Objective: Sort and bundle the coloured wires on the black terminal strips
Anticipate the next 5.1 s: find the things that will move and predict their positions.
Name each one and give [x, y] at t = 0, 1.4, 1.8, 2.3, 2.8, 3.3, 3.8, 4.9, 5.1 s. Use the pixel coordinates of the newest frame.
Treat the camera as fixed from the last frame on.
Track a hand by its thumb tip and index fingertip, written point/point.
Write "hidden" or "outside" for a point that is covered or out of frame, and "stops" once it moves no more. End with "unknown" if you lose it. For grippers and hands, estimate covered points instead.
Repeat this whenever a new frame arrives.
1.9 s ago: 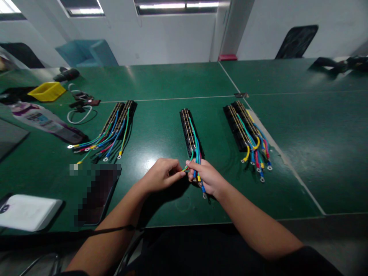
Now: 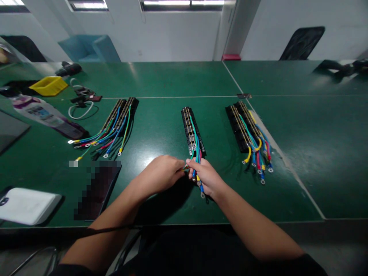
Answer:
left hand: [185, 171]/[179, 176] [184, 172]/[179, 176] [187, 178]/[185, 171] [189, 172]/[189, 173] [190, 173]/[189, 174] [189, 174]/[190, 174] [191, 173]/[189, 174] stops

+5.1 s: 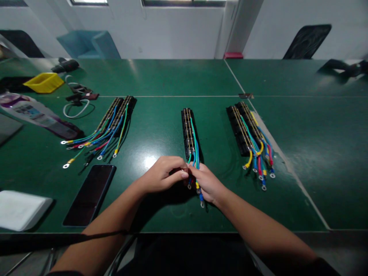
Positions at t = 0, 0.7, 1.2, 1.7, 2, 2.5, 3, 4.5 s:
left hand: [188, 174]/[185, 177] [188, 175]/[187, 177] [188, 171]/[184, 176] [188, 167]/[182, 174] [188, 170]/[184, 175] [188, 170]/[183, 175] [188, 171]/[180, 177] [183, 180]/[181, 183]

